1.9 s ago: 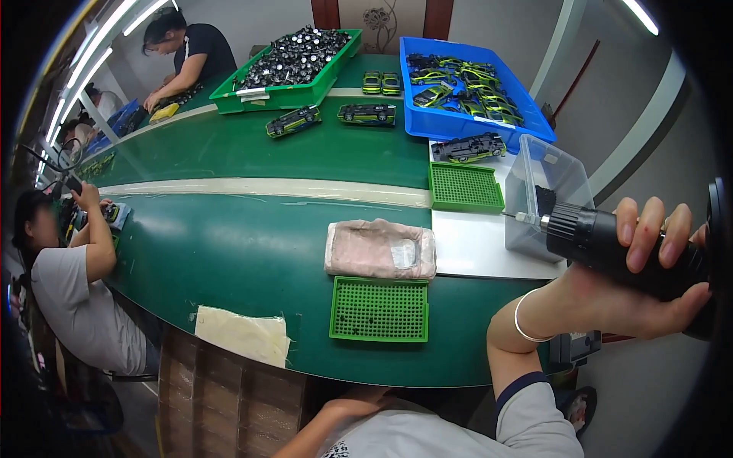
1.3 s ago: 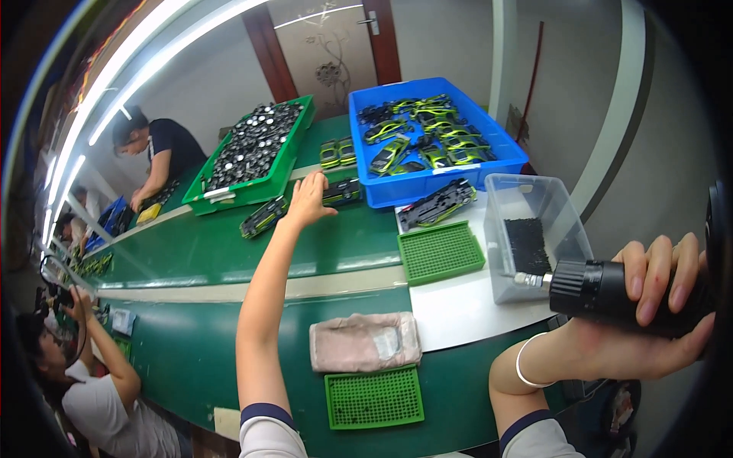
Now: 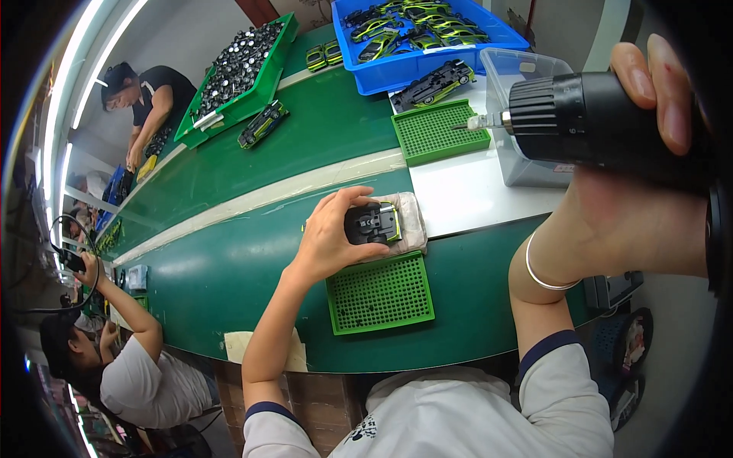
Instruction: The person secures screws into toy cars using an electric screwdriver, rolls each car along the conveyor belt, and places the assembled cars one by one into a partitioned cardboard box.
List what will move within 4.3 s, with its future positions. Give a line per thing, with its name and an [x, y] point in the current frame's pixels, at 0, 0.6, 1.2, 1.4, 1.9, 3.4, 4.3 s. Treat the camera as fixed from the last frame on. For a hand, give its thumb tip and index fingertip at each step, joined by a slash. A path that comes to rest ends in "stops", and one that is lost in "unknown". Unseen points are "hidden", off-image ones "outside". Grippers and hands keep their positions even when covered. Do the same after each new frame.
black electric screwdriver: [619, 124] [607, 106] [495, 128] [393, 201] [359, 247] [233, 199] [337, 232]
left hand: [384, 249]/[371, 191] [338, 161]/[320, 111] [339, 249]/[322, 188] [344, 270]/[321, 193] [343, 265]/[322, 200] [339, 260]/[328, 210] [338, 255]/[330, 245]

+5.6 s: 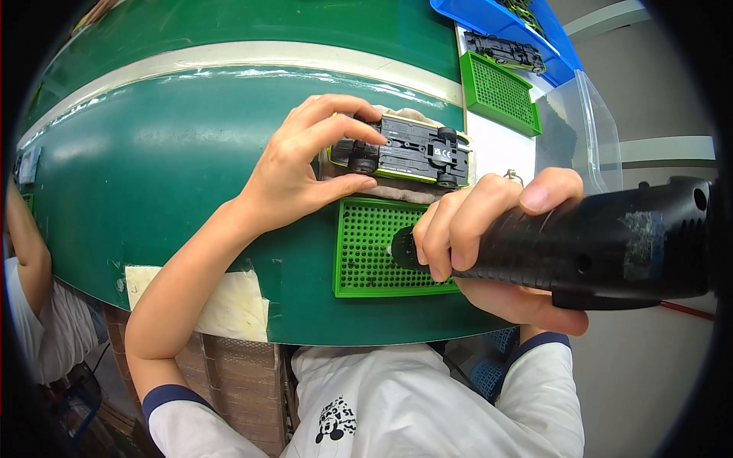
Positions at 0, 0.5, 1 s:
black electric screwdriver: [561, 246] [624, 260] [641, 150]
left hand: [361, 182]/[373, 146] [358, 191]/[363, 93] [356, 187]/[357, 95]
right hand: [570, 354]/[542, 199] [627, 389]/[696, 227] [664, 235]/[598, 83]

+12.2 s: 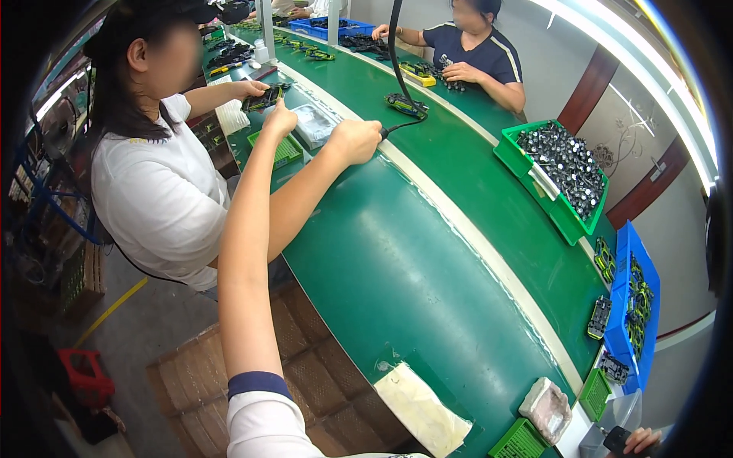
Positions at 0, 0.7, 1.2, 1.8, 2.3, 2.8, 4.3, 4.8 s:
left hand: [286, 114]/[272, 96] [516, 276]/[513, 259] [535, 311]/[534, 298] [536, 311]/[535, 297] [537, 314]/[534, 299] [537, 314]/[534, 299] [535, 317]/[533, 306] unknown

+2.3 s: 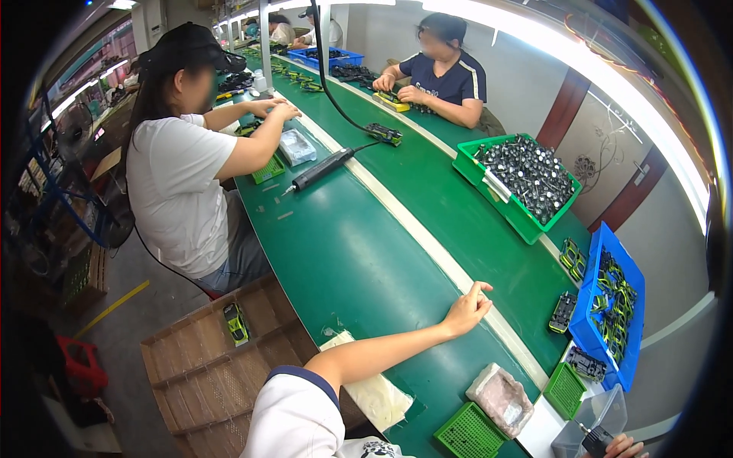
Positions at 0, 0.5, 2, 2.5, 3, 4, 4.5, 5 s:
black electric screwdriver: [604, 445] [603, 445] outside outside stops

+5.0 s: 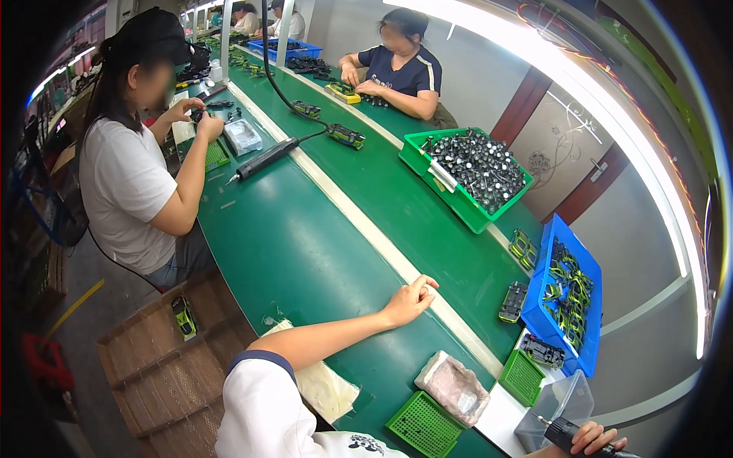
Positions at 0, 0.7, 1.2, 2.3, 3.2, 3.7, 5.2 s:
black electric screwdriver: [586, 442] [584, 446] outside [603, 452] [536, 435] [522, 431] [586, 422]
black and lime toy car: [513, 302] [513, 302] [513, 302] [483, 304] [459, 386] stops
left hand: [434, 296]/[434, 287] [430, 299]/[430, 289] [430, 295]/[431, 286] [479, 309]/[481, 295] [438, 393]/[470, 379] [441, 398]/[479, 374] [471, 377]/[471, 373]

